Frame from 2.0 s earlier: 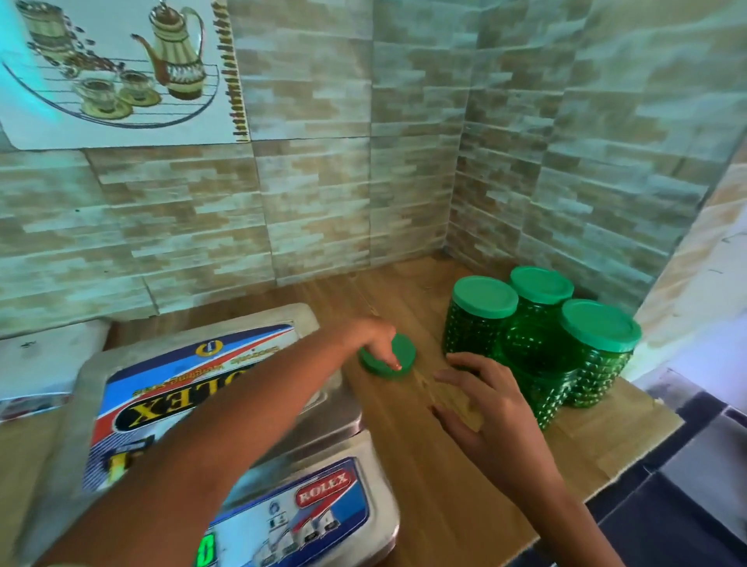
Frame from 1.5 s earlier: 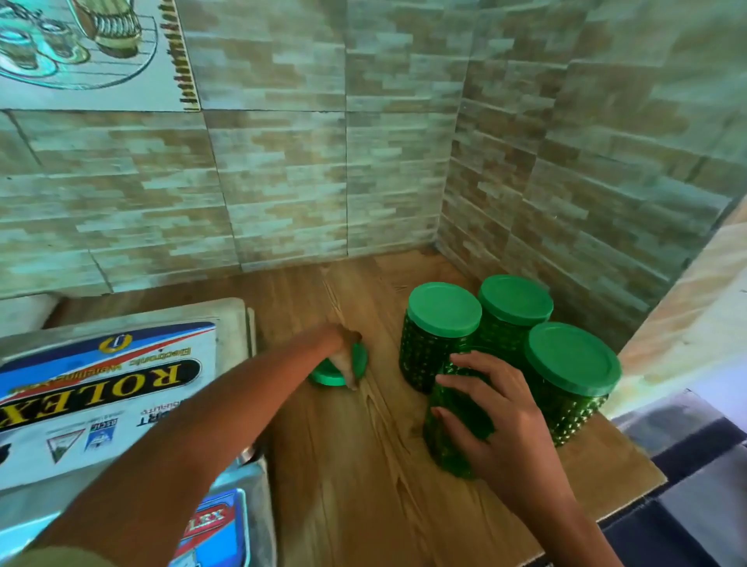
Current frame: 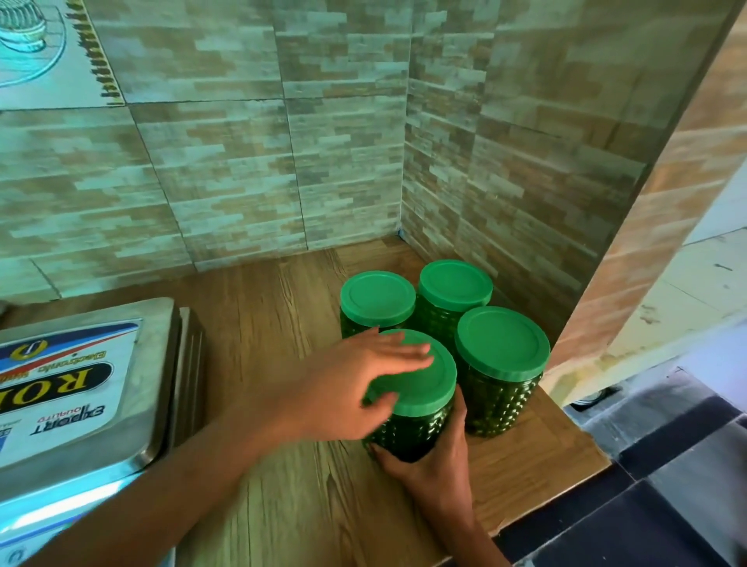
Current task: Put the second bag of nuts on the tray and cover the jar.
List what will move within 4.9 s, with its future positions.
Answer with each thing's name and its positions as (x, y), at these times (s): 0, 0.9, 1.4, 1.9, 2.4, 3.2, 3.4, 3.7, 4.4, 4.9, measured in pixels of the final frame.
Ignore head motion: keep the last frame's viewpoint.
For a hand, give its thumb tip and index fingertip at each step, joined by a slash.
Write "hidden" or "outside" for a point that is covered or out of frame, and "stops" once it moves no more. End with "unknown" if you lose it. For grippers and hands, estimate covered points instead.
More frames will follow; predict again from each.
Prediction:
green jar lid: (411, 372) (412, 391) (409, 383) (408, 392) (405, 405) (411, 392) (399, 389) (411, 394) (405, 391) (413, 415)
green textured jar: (409, 426) (396, 448) (400, 446) (391, 452) (395, 455) (410, 456) (403, 452) (412, 459) (407, 459) (398, 470)
left hand: (406, 390)/(438, 346) (433, 442)/(464, 375) (451, 429)/(438, 338) (437, 444)/(454, 347) (388, 452)/(465, 400) (458, 408)/(436, 328) (419, 434)/(452, 398) (458, 411)/(426, 327) (446, 422)/(429, 355) (451, 435)/(448, 368)
right hand: (366, 450)/(445, 369) (369, 468)/(435, 383) (360, 476)/(430, 375) (366, 478)/(424, 381) (366, 480)/(421, 387) (365, 480)/(425, 383) (366, 478)/(425, 382) (366, 479)/(421, 381) (366, 475)/(422, 380) (372, 495)/(426, 394)

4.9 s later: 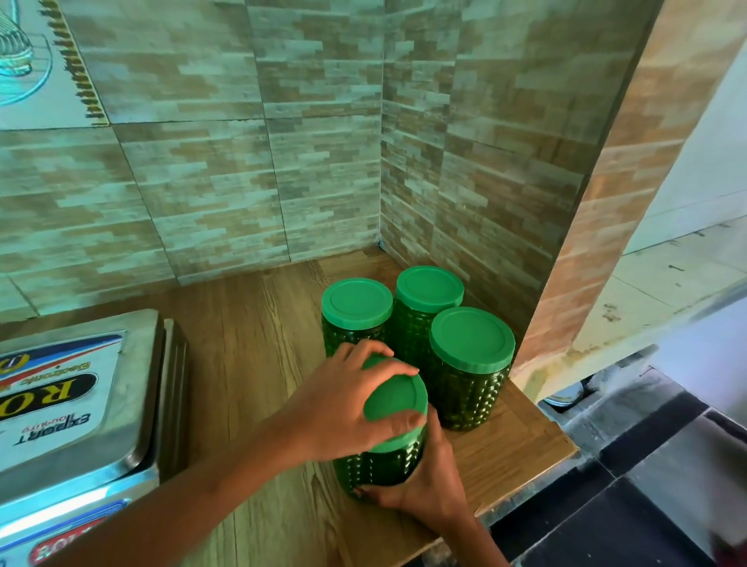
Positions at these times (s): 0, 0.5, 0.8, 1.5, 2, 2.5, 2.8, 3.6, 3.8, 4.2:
green jar lid: (389, 403) (487, 430) (537, 419) (472, 341) stops
green textured jar: (378, 462) (473, 487) (518, 471) (470, 387) (472, 389) (470, 395) stops
green jar lid: (472, 339) (482, 346) (463, 351) (401, 371) (400, 366) (390, 367) stops
green textured jar: (466, 393) (466, 375) (443, 403) (398, 430) (402, 424) (397, 404) stops
left hand: (423, 420)/(422, 362) (440, 385)/(514, 320) (440, 403)/(509, 327) (414, 424)/(425, 322) (415, 419)/(422, 334) (371, 471)/(369, 406) (233, 557)/(237, 477) outside outside outside
right hand: (355, 487)/(404, 390) (449, 529)/(501, 418) (497, 507)/(549, 419) (436, 411)/(490, 354) (435, 413)/(509, 350) (413, 458)/(470, 424) (260, 546)/(317, 469) outside outside outside

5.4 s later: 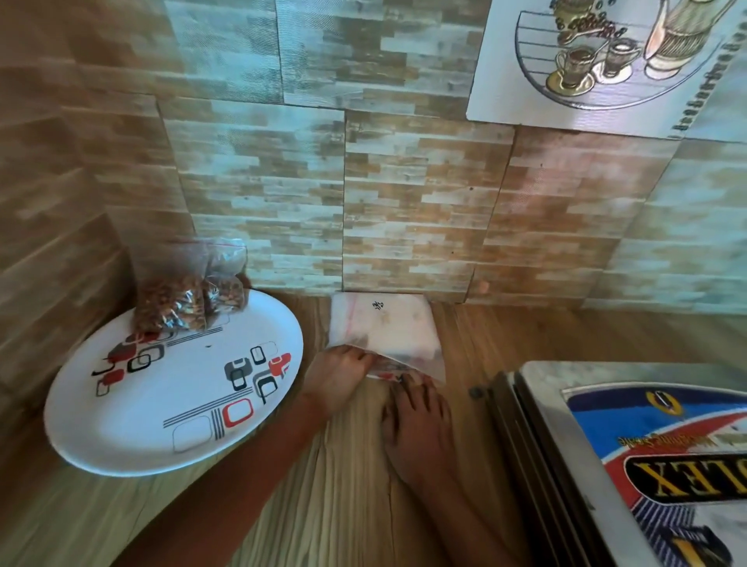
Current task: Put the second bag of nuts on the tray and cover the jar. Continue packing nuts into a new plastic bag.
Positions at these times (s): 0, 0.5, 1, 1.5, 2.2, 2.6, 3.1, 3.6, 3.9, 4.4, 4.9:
clear zip plastic bag: (385, 339) (386, 331) (393, 332) (390, 411) hidden hidden hidden hidden hidden outside outside
left hand: (345, 396)/(357, 380) (339, 375)/(349, 357) (357, 359)/(376, 341) (362, 360)/(355, 321) outside outside outside outside outside outside outside
right hand: (389, 411)/(396, 393) (386, 410)/(395, 393) (388, 415)/(391, 401) (423, 423)/(441, 396) outside outside outside outside outside outside outside

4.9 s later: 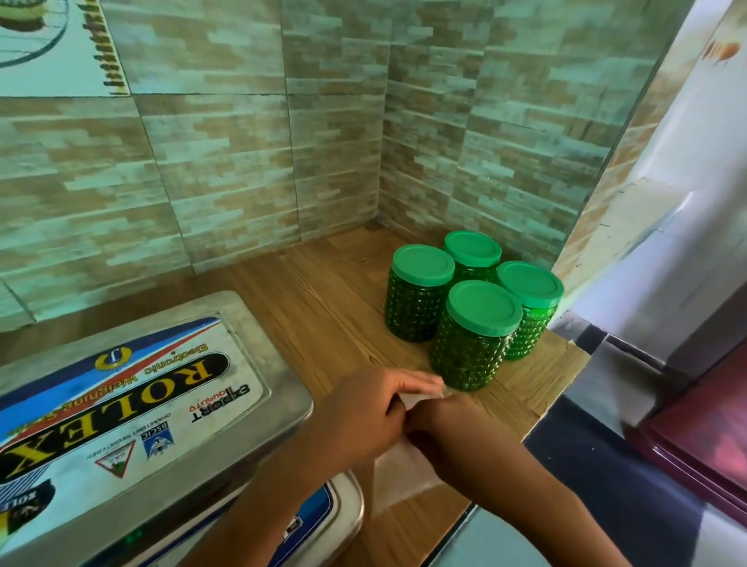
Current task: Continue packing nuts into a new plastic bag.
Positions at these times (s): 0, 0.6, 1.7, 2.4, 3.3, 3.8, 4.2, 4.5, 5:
green jar lid: (484, 307) (484, 307) (479, 325) (473, 326) (478, 336) (362, 298) (346, 312) (337, 320) (331, 319)
green textured jar: (470, 351) (470, 351) (469, 381) (463, 387) (461, 385) (448, 367) (454, 363) (458, 361) (479, 344)
clear zip plastic bag: (405, 458) (392, 409) (441, 388) (441, 388) (441, 388) (441, 388) (441, 388) (441, 388) (427, 393)
left hand: (402, 391)/(440, 368) (386, 348)/(403, 336) (514, 356)/(475, 296) (529, 341)/(481, 288) (477, 374)/(517, 305) (410, 313)/(370, 268) unknown
right hand: (404, 426)/(386, 424) (433, 393)/(425, 382) (474, 407)/(474, 327) (466, 412)/(452, 339) (468, 406)/(474, 321) (465, 409)/(457, 319) unknown

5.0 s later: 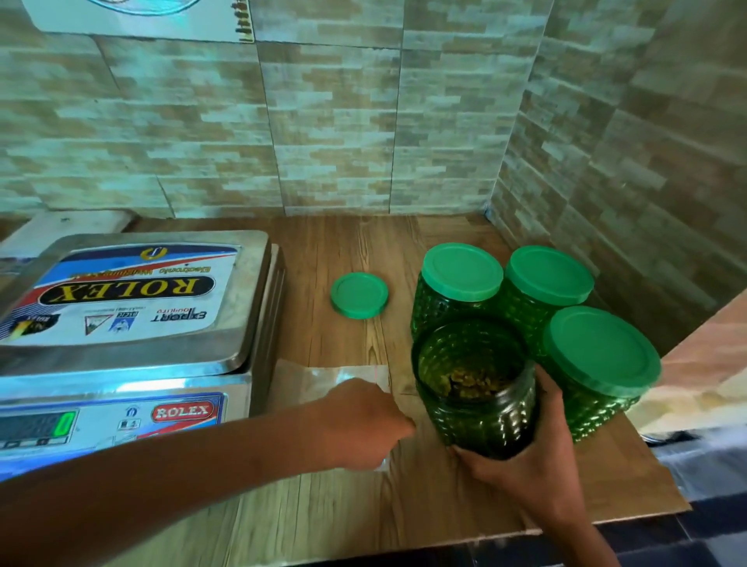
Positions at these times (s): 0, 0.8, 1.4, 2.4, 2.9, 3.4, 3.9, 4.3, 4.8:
green textured jar: (476, 392) (447, 359) (436, 316) (418, 326) (422, 323) (425, 325) (424, 322) (421, 320) (422, 346)
clear zip plastic bag: (330, 403) (357, 358) (340, 328) (299, 337) (308, 335) (327, 344) (314, 335) (297, 328) (308, 359)
left hand: (380, 425)/(402, 421) (359, 378)/(375, 342) (376, 360)/(389, 324) (375, 366)/(388, 314) (378, 370)/(378, 367) (381, 373)/(380, 357) (382, 365)/(389, 312) (373, 359)/(381, 314) (337, 355)/(351, 316)
right hand: (451, 464)/(518, 353) (465, 446)/(485, 304) (484, 389)/(459, 261) (479, 407)/(443, 271) (487, 420)/(448, 266) (490, 419)/(454, 271) (490, 421)/(454, 274) (471, 418)/(439, 261) (420, 445)/(465, 313)

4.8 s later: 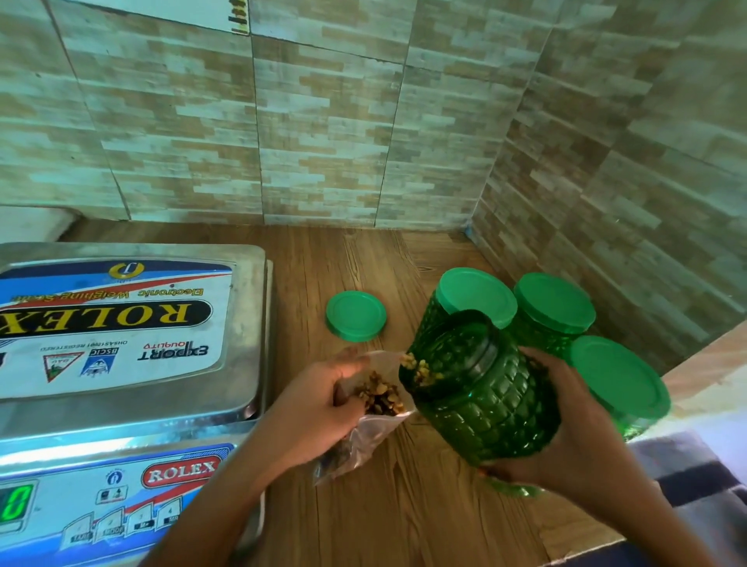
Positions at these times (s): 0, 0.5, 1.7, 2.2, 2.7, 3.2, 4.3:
green textured jar: (481, 392) (491, 415) (492, 402) stops
clear zip plastic bag: (368, 415) (376, 419) (368, 524) (363, 504) (356, 500) (356, 511) (360, 523)
left hand: (364, 394)/(374, 348) (360, 406)/(375, 355) (322, 540)/(336, 537) (312, 480)/(315, 477) (298, 479)/(302, 460) (295, 473)/(298, 469) (319, 479)/(327, 494)
right hand: (482, 499)/(506, 350) (444, 479)/(523, 396) (421, 515)/(414, 509) (405, 480)/(397, 472) (413, 476)/(417, 464) (424, 480)/(419, 478) (406, 491)/(401, 488)

